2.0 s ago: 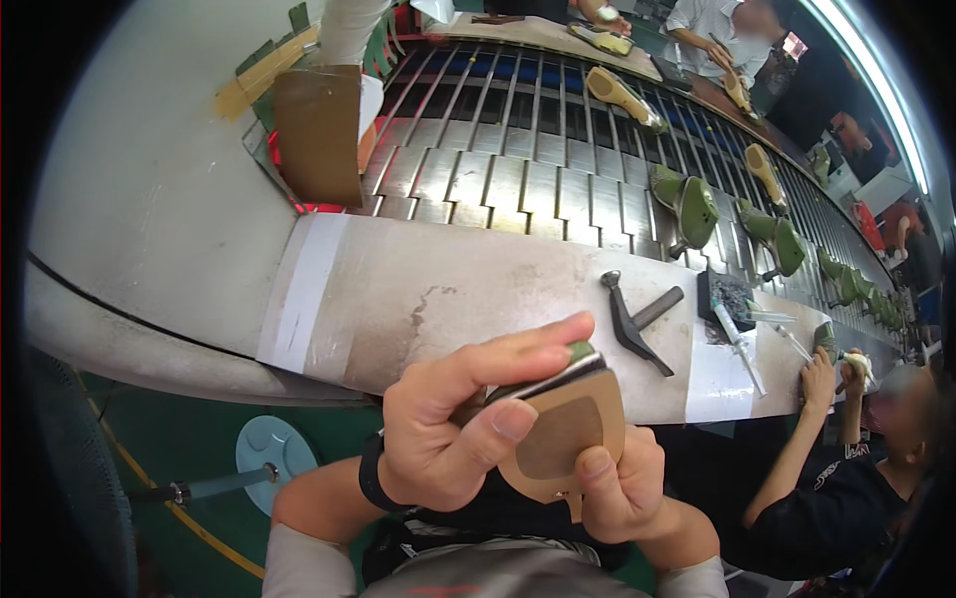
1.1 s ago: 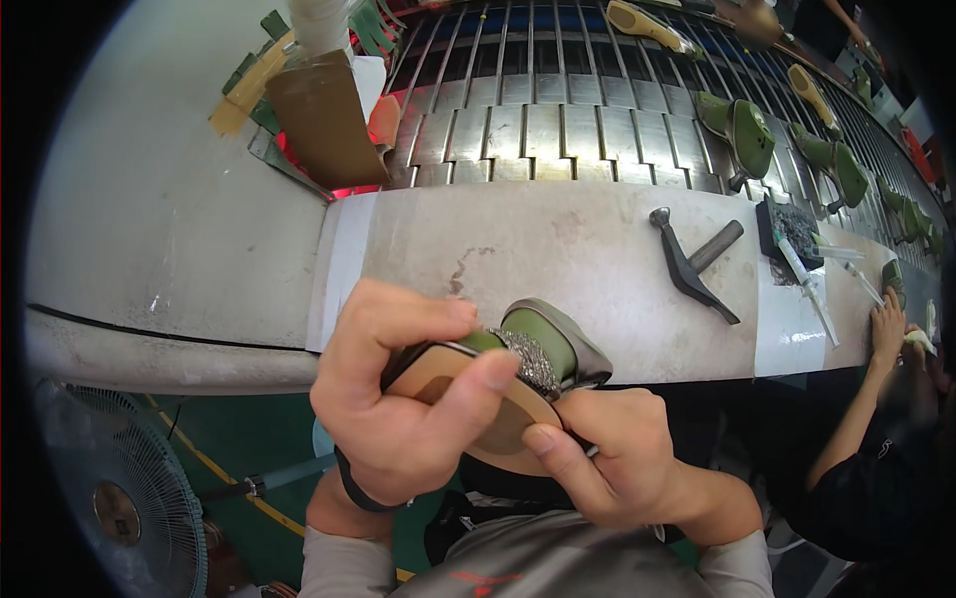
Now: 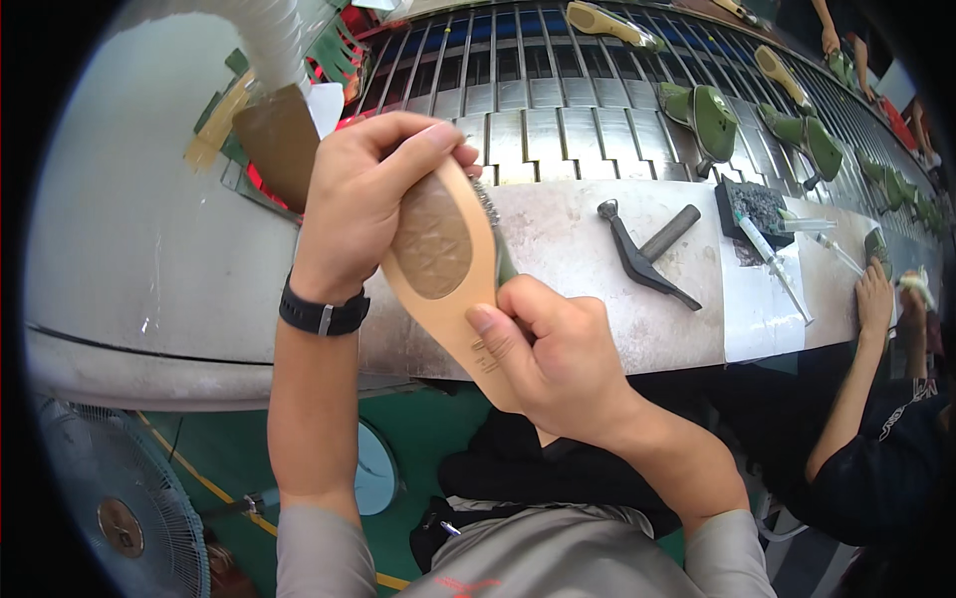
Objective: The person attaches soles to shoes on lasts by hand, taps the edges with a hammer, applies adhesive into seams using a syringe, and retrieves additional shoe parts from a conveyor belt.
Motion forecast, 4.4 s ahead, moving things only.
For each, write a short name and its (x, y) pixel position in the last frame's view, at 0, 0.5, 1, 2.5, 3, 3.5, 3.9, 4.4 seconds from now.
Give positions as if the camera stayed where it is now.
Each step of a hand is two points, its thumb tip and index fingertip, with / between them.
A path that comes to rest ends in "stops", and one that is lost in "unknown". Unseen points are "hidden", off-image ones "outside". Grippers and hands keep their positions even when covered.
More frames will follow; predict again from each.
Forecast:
green shoe on last with tan sole and silver straps: (456, 269) (496, 284) (569, 323) (492, 289) (498, 289) (492, 291) (489, 296) (482, 292)
left hand: (446, 124)/(462, 139) (507, 154)/(520, 157) (419, 266)/(477, 253) (494, 171)/(512, 185) (505, 172)/(515, 188) (494, 169)/(506, 185) (492, 168)/(501, 184) (478, 170)/(490, 185)
right hand: (477, 302)/(507, 321) (512, 289)/(553, 233) (657, 356)/(634, 323) (502, 222)/(506, 195) (495, 244)/(544, 248) (504, 265)/(543, 277) (492, 263)/(536, 274) (483, 282)/(501, 261)

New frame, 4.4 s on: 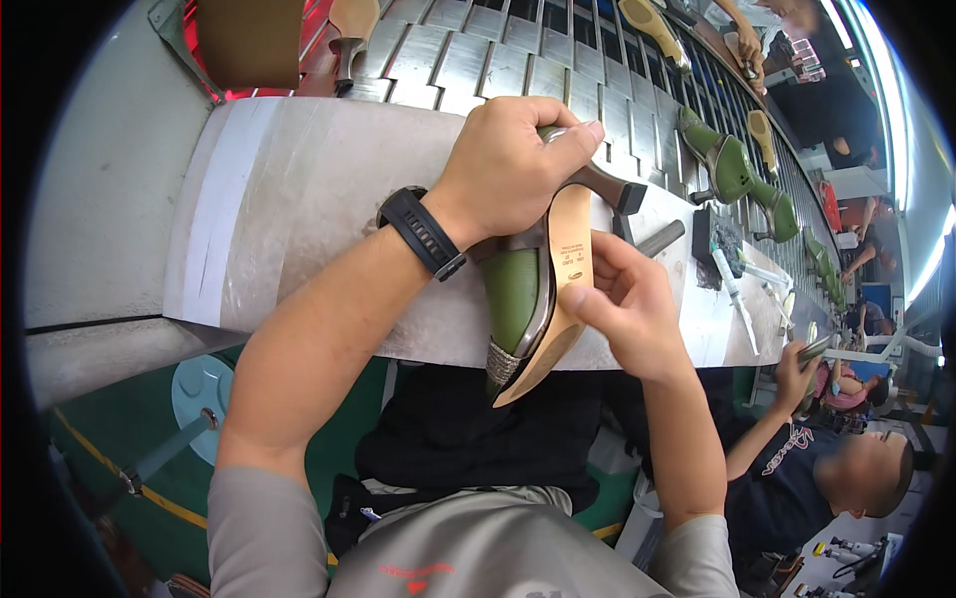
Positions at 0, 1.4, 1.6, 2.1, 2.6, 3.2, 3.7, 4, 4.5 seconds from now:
green shoe on last with tan sole and silver straps: (538, 272) (456, 267) (446, 259) (442, 257) (498, 236) (503, 250) (514, 240) (507, 239) (510, 228)
dark cobbler's hammer: (645, 248) (645, 248) (645, 248) (645, 248) (645, 248) (565, 323) (636, 201) (634, 182) (627, 236)
left hand: (591, 132)/(573, 148) (466, 341)/(451, 251) (464, 337)/(456, 258) (457, 346)/(449, 268) (494, 331)/(466, 194) (509, 299)/(491, 188) (530, 241)/(523, 164) (529, 250)/(513, 173) (534, 218)/(519, 173)
right hand: (565, 266)/(558, 239) (483, 307)/(488, 222) (478, 303)/(484, 227) (489, 314)/(498, 246) (625, 235)/(639, 186) (580, 300)/(585, 254) (645, 153)/(604, 154) (620, 145)/(596, 142) (601, 222)/(577, 193)

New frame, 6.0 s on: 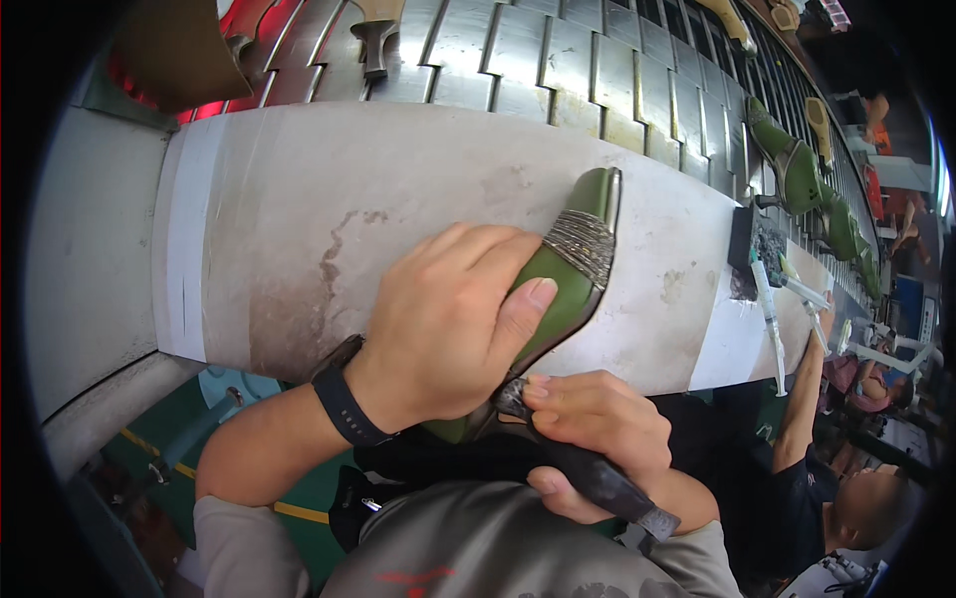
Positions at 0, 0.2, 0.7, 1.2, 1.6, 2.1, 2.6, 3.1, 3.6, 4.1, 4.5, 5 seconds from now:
green shoe on last with tan sole and silver straps: (541, 306) (534, 285) (546, 283) (524, 239) (654, 353) (498, 505) (444, 304) (428, 305) (432, 303) (434, 300) (436, 298) (446, 307)
dark cobbler's hammer: (590, 471) (650, 392) (711, 269) (654, 260) (820, 547) outside (577, 460) (588, 445) (572, 528) (582, 488) (624, 345) (590, 254)
left hand: (533, 278)/(531, 236) (551, 289)/(531, 200) (545, 322)/(546, 192) (569, 283)/(530, 117) (681, 382)/(801, 212) (598, 508)/(662, 562) (496, 392)/(458, 368) (484, 407)/(464, 397) (479, 403)/(472, 387) (477, 404)/(473, 391) (477, 417)/(476, 409) (482, 431)/(485, 423)
right hand: (525, 455)/(544, 405) (599, 407)/(598, 354) (653, 256)/(641, 228) (634, 212)/(615, 207) (817, 548)/(851, 479) outside (556, 454)/(544, 422) (576, 449)/(556, 413) (503, 510)/(505, 479) (538, 501)/(556, 444) (559, 352)/(543, 328) (522, 257)/(514, 235)

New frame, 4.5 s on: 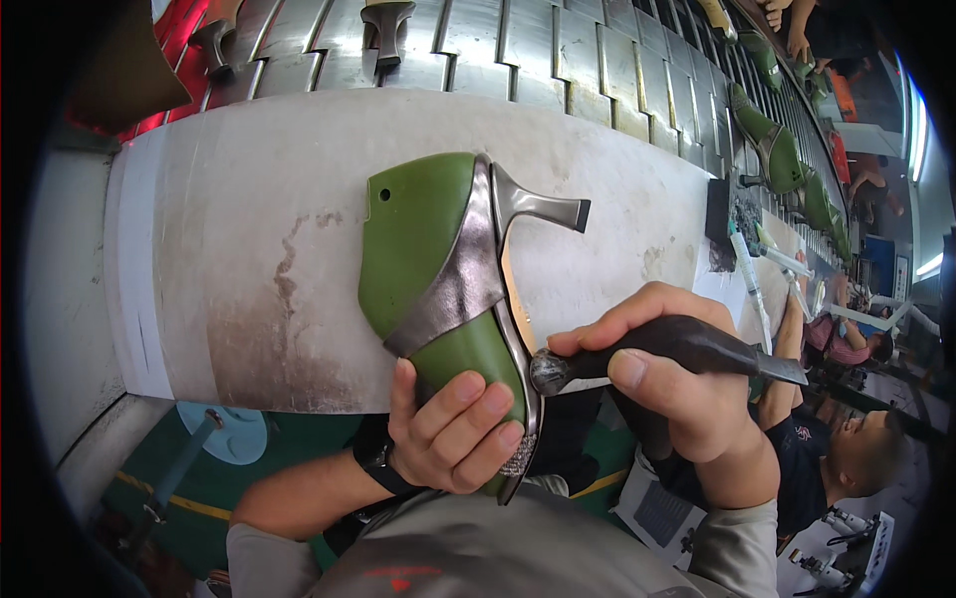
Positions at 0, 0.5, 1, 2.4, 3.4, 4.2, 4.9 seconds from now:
green shoe on last with tan sole and silver straps: (451, 306) (459, 315) (440, 311) (331, 276) (458, 468) (694, 29) (639, 17)
dark cobbler's hammer: (669, 347) (642, 266) (636, 245) (560, 312) stops
tan sole with heel: (217, 27) (217, 27) (217, 27) (217, 27) (217, 27) (217, 27) (245, 3)
left hand: (507, 427)/(513, 422) (513, 441)/(524, 434) (495, 413)/(502, 410) (274, 426)/(262, 308) (266, 318)/(362, 285) unknown
right hand: (611, 360)/(587, 335) (576, 267)/(559, 241) (562, 261)/(546, 261) (570, 409)/(578, 351) (542, 528)/(488, 432) (716, 71)/(692, 47) (386, 121)/(394, 91)

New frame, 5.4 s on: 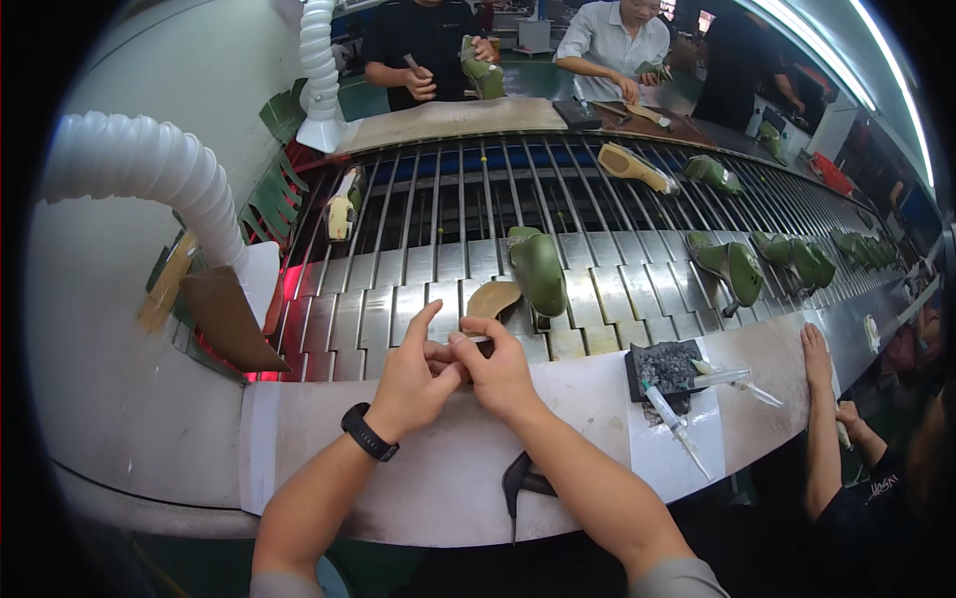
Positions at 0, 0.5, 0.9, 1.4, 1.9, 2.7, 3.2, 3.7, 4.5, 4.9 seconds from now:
green shoe upper on last with silver straps: (344, 205) (347, 203) (339, 207) (326, 343) (355, 418) (375, 416) (373, 426) (366, 429) (300, 425) (360, 517)
tan sole with heel: (487, 314) (480, 317) (472, 310) (475, 318) (481, 420) (509, 393) (434, 416) (455, 412) (491, 551) outside
left hand: (447, 353)/(437, 311) (365, 227)/(328, 211) (353, 225)/(313, 211) (339, 392)/(283, 346) (331, 471)/(282, 441) (342, 469)/(295, 441) (336, 479)/(292, 449) (328, 482)/(290, 452) (226, 424)/(243, 394) (325, 535)/(331, 468)
right hand: (452, 336)/(462, 318) (470, 358)/(475, 340) (449, 360)/(461, 335) (445, 339)/(455, 319) (436, 474)/(456, 435) (488, 454)/(485, 423) (435, 453)/(444, 479) (467, 454)/(481, 463) (510, 567)/(498, 557) outside

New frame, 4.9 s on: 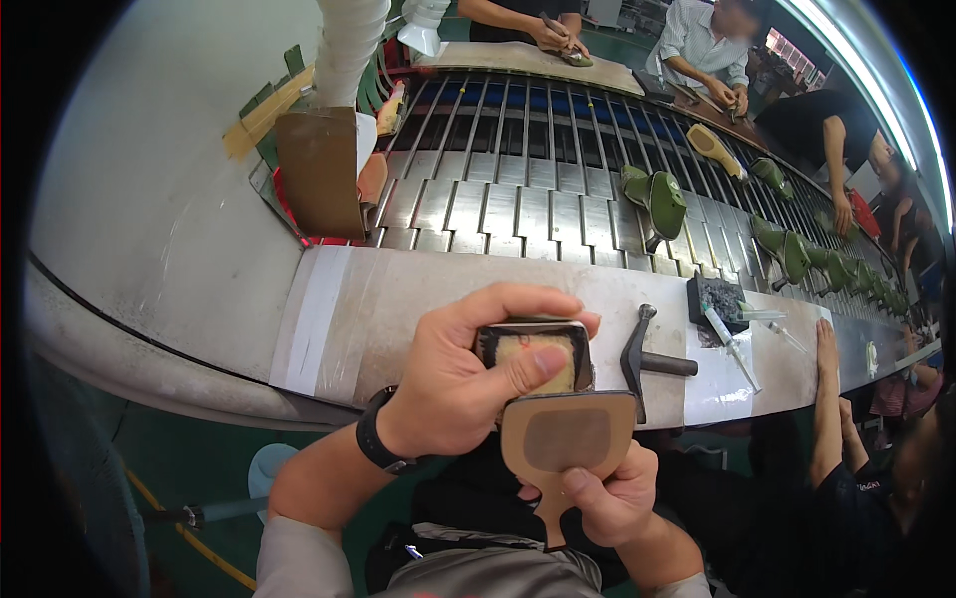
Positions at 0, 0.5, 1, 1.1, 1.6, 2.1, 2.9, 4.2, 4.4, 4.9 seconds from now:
green shoe upper on last with silver straps: (530, 359) (517, 364) (508, 364) (506, 364) (505, 368) (507, 360) (486, 362) (405, 376) (400, 372) (402, 358)
tan sole with heel: (565, 448) (533, 428) (523, 428) (521, 427) (519, 430) (532, 420) (552, 370) (439, 435) (421, 433) (376, 393)
left hand: (557, 345)/(562, 281) (532, 446)/(561, 324) (523, 439)/(552, 335) (518, 428)/(551, 335) (502, 376)/(548, 339) (488, 354)/(567, 323) (489, 287)/(557, 271) (407, 378)/(396, 368) (406, 379)/(383, 361) (369, 333)/(353, 302)
right hand: (568, 465)/(543, 465) (549, 444)/(543, 474) (540, 445)/(532, 476) (539, 445)/(530, 476) (532, 447)/(530, 477) (558, 444)/(529, 432) (589, 383)/(541, 369) (453, 463)/(463, 468) (433, 457)/(442, 461) (408, 424)/(421, 428)

